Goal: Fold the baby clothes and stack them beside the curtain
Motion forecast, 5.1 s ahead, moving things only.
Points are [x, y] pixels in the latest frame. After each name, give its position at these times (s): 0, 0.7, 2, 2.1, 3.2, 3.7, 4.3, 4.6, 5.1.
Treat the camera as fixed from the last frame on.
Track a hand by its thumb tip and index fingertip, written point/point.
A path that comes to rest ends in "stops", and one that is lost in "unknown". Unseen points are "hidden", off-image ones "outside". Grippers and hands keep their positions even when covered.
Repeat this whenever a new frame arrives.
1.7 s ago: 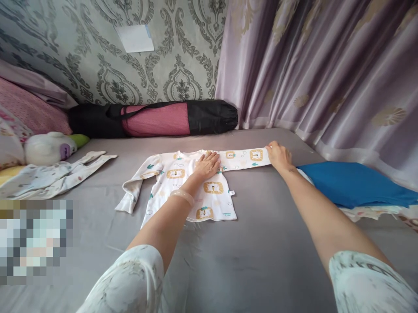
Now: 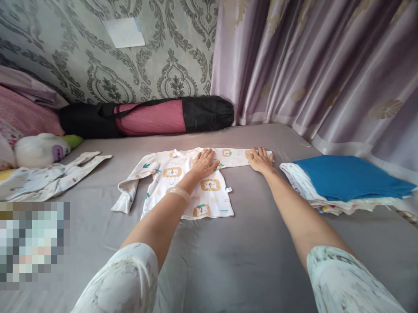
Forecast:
left hand: [218, 162]/[215, 153] [231, 216]/[227, 215] [183, 194]/[178, 183] [172, 195]/[168, 185] [127, 194]/[122, 196] [96, 179]/[92, 184] [93, 167]/[95, 167] [104, 165]/[101, 162] [152, 165]/[151, 159]
right hand: [250, 152]/[253, 149] [223, 167]/[220, 168] [198, 163]/[202, 154] [194, 161]/[198, 152] [161, 160]/[161, 158] [157, 160]/[160, 155] [151, 165]/[158, 155] [152, 164]/[158, 155] [158, 163]/[158, 155]

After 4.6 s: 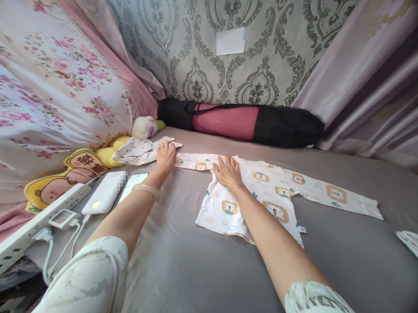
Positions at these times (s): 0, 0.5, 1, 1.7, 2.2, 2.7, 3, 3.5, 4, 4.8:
left hand: [178, 152]/[176, 149] [213, 165]/[212, 159] [192, 161]/[191, 155] [208, 171]/[212, 172] [205, 167]/[212, 166] [238, 193]/[238, 183] [237, 205]/[237, 188] [219, 225]/[219, 201] [205, 222]/[200, 210] [237, 210]/[240, 200]
right hand: [215, 165]/[219, 158] [219, 166]/[219, 157] [219, 165]/[219, 157] [198, 217]/[199, 206] [198, 214]/[195, 207] [252, 198]/[251, 186] [260, 208]/[258, 192] [284, 269]/[267, 246] [313, 275]/[288, 264] [256, 215]/[249, 200]

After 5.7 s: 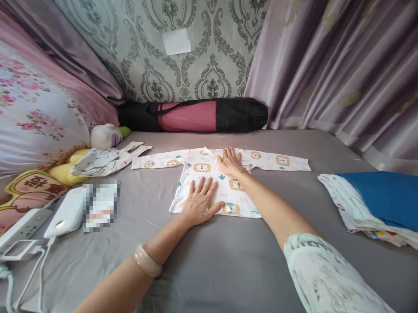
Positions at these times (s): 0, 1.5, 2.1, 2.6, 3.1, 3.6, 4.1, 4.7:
right hand: [219, 156]/[224, 149] [224, 180]/[223, 170] [252, 165]/[246, 162] [300, 164]/[305, 161] [297, 160]/[299, 158] [305, 140]/[309, 137] [279, 127]/[283, 124] [253, 133]/[256, 130]

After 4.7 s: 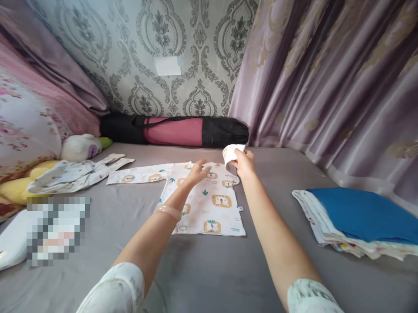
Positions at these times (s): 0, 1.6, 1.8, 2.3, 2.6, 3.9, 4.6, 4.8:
left hand: [210, 167]/[208, 162] [186, 172]/[188, 167] unknown
right hand: [234, 151]/[236, 148] [212, 167]/[212, 161] [216, 167]/[220, 162] unknown

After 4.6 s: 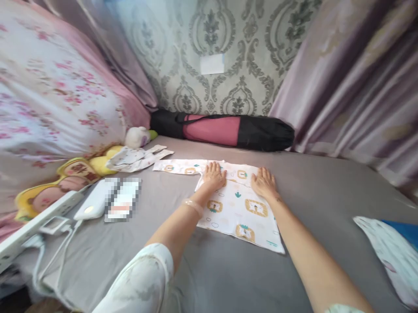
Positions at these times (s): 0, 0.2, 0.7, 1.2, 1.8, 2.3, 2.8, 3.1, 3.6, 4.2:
white lion-print baby shirt: [235, 200] [235, 200] [231, 195] [230, 195] [228, 194] [228, 198] [233, 199] stops
left hand: [224, 171]/[217, 164] [212, 160]/[207, 157] [159, 164]/[152, 165] [161, 155]/[156, 153] [164, 137]/[160, 135] [198, 135]/[194, 131] [243, 157]/[241, 153] [207, 162]/[211, 153] [205, 172]/[206, 164] [209, 163]/[206, 166]
right hand: [253, 175]/[260, 169] [253, 172]/[259, 167] [208, 172]/[208, 166] [203, 169]/[205, 165] [194, 174]/[204, 159] [228, 160]/[224, 163] [258, 163]/[243, 165] [246, 167]/[245, 167] [251, 174]/[254, 171] [229, 175]/[227, 167]

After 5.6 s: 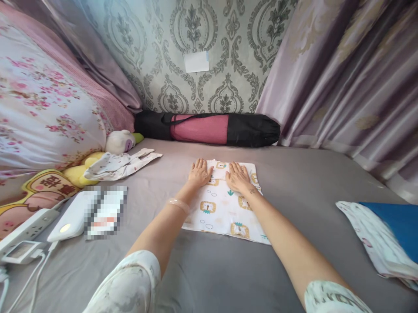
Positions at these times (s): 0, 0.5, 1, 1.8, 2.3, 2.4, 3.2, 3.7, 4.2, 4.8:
left hand: [212, 168]/[206, 161] [213, 166]/[208, 157] [213, 168]/[207, 160] [221, 173]/[218, 164] [222, 172]/[222, 165] [222, 172]/[222, 166] [211, 170]/[208, 163] [214, 172]/[210, 165] [212, 171]/[207, 164] [191, 192]/[184, 185]
right hand: [228, 173]/[230, 164] [239, 169]/[242, 161] [238, 169]/[242, 162] [229, 172]/[230, 165] [225, 172]/[225, 164] [226, 173]/[225, 165] [217, 170]/[217, 161] [226, 170]/[226, 163] [239, 172]/[239, 164] [266, 200]/[264, 193]

